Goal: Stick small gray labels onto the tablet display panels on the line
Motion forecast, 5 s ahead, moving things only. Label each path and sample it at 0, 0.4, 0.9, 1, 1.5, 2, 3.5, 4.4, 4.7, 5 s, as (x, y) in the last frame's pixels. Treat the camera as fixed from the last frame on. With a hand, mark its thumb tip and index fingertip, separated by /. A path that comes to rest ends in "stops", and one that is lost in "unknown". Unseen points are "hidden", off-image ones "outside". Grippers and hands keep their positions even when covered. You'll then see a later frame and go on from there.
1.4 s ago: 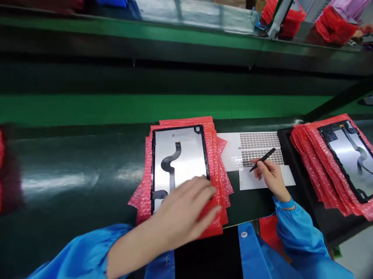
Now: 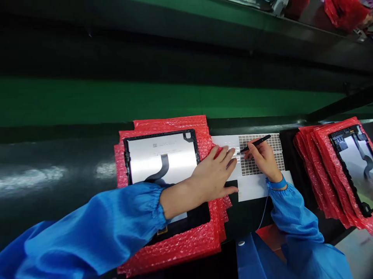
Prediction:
black tweezers: (254, 144) (254, 142) (226, 143) (216, 143) (213, 144) (213, 144) (259, 185) (172, 163) (147, 149) (146, 147)
small gray label: hidden hidden (212, 159) (205, 160) (202, 164) (202, 165) (193, 159) hidden hidden hidden
small gray label: hidden hidden hidden hidden hidden hidden hidden (150, 185) (131, 170) (131, 168)
left hand: (238, 188)/(235, 159) (239, 188)/(235, 160) (210, 207)/(205, 194) (202, 195)/(199, 175) (200, 192)/(197, 169) (200, 191)/(199, 167) (235, 240)/(239, 198) (183, 233)/(176, 189) (180, 229)/(177, 186) (180, 220)/(182, 188)
right hand: (248, 143)/(248, 144) (249, 141)/(249, 144) (221, 143)/(221, 146) (209, 142)/(212, 145) (203, 145)/(207, 148) (203, 144)/(207, 149) (249, 187)/(248, 186) (157, 166)/(166, 168) (130, 151)/(142, 155) (130, 149)/(143, 154)

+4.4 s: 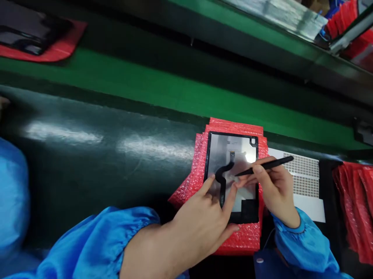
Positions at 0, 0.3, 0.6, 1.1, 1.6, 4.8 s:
black tweezers: (265, 166) (232, 147) (232, 145) (231, 146) (272, 166) (281, 164)
small gray label: (234, 176) (210, 159) (209, 157) (210, 158) (209, 157) hidden
left hand: (236, 225)/(234, 185) (232, 220)/(234, 182) (231, 213)/(235, 185) (228, 233)/(231, 188) (200, 165)/(196, 171) (207, 180)/(193, 156)
right hand: (255, 165)/(252, 167) (222, 145)/(222, 150) (221, 144)/(222, 149) (220, 145)/(220, 149) (266, 162)/(261, 164) (282, 165)/(273, 153)

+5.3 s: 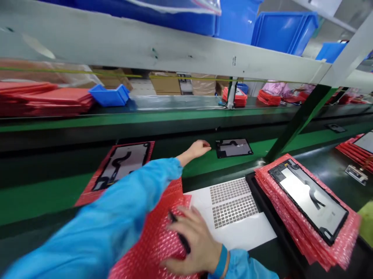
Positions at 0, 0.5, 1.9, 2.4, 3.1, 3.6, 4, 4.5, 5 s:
black tweezers: (180, 231) hidden (229, 199) (227, 194) (224, 192) (191, 200) (186, 199) stops
tablet display panel: (234, 147) hidden (140, 242) stops
right hand: (157, 273)/(165, 227) outside/(145, 259) (221, 203)/(224, 204) (218, 196)/(221, 197) (218, 194)/(221, 197) (185, 201)/(188, 205) (177, 200)/(184, 203) (177, 201)/(184, 205) (180, 199)/(186, 203)

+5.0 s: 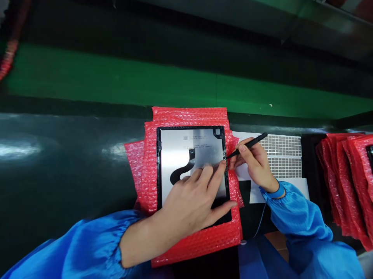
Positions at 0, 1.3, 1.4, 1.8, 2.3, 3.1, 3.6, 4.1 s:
black tweezers: (247, 146) (278, 191) (273, 189) (273, 191) (281, 183) (179, 140) (180, 139) (226, 160)
small gray label: hidden hidden hidden hidden (255, 190) (164, 160) stops
left hand: (233, 196)/(222, 162) (250, 259)/(252, 202) (251, 259)/(252, 201) (248, 255)/(252, 199) outside/(239, 234) (204, 215)/(203, 176) (199, 232)/(201, 178) (148, 179)/(152, 185)
right hand: (242, 145)/(240, 149) (270, 189)/(267, 191) (266, 189)/(264, 190) (264, 190)/(263, 191) (271, 180)/(267, 183) (162, 140)/(175, 146) (164, 141)/(172, 145) (216, 158)/(215, 157)

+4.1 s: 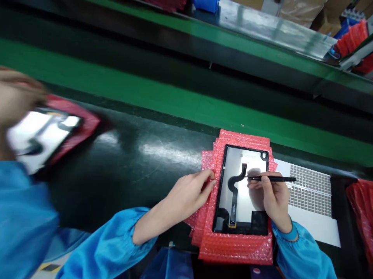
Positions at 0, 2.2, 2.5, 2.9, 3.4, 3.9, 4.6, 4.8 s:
black tweezers: (272, 179) (282, 197) outside outside outside outside (344, 247) (337, 221)
stack of display panels on red bubble bags: outside outside outside outside outside outside (257, 218) (250, 208)
left hand: (213, 180)/(210, 185) (225, 158)/(228, 151) unknown
right hand: (264, 176)/(261, 175) (281, 195)/(274, 189) outside/(356, 233) outside outside outside (344, 241)/(332, 231) (344, 215)/(319, 208)

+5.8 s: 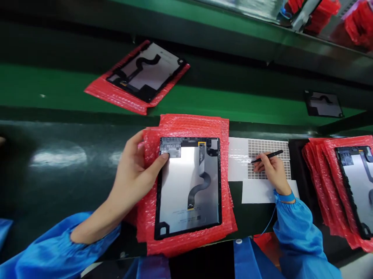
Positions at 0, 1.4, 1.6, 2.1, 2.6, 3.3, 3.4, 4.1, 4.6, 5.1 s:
black tweezers: (267, 157) (277, 155) (263, 165) (237, 138) (233, 135) (244, 169) (239, 170) (235, 168) stops
tablet display panel: hidden (145, 179) (139, 185) (142, 188) (166, 189) (187, 190) stops
small gray label: hidden hidden hidden hidden hidden (220, 177) (215, 179) (211, 179) stops
left hand: (172, 152)/(152, 129) (163, 248)/(136, 219) (163, 263)/(133, 234) (180, 270)/(150, 231) unknown
right hand: (260, 153)/(256, 158) (277, 150)/(267, 153) (270, 158)/(257, 161) (249, 128)/(241, 137) (239, 125)/(233, 133) (239, 165)/(232, 170) (232, 166)/(227, 171) (229, 164)/(223, 171) stops

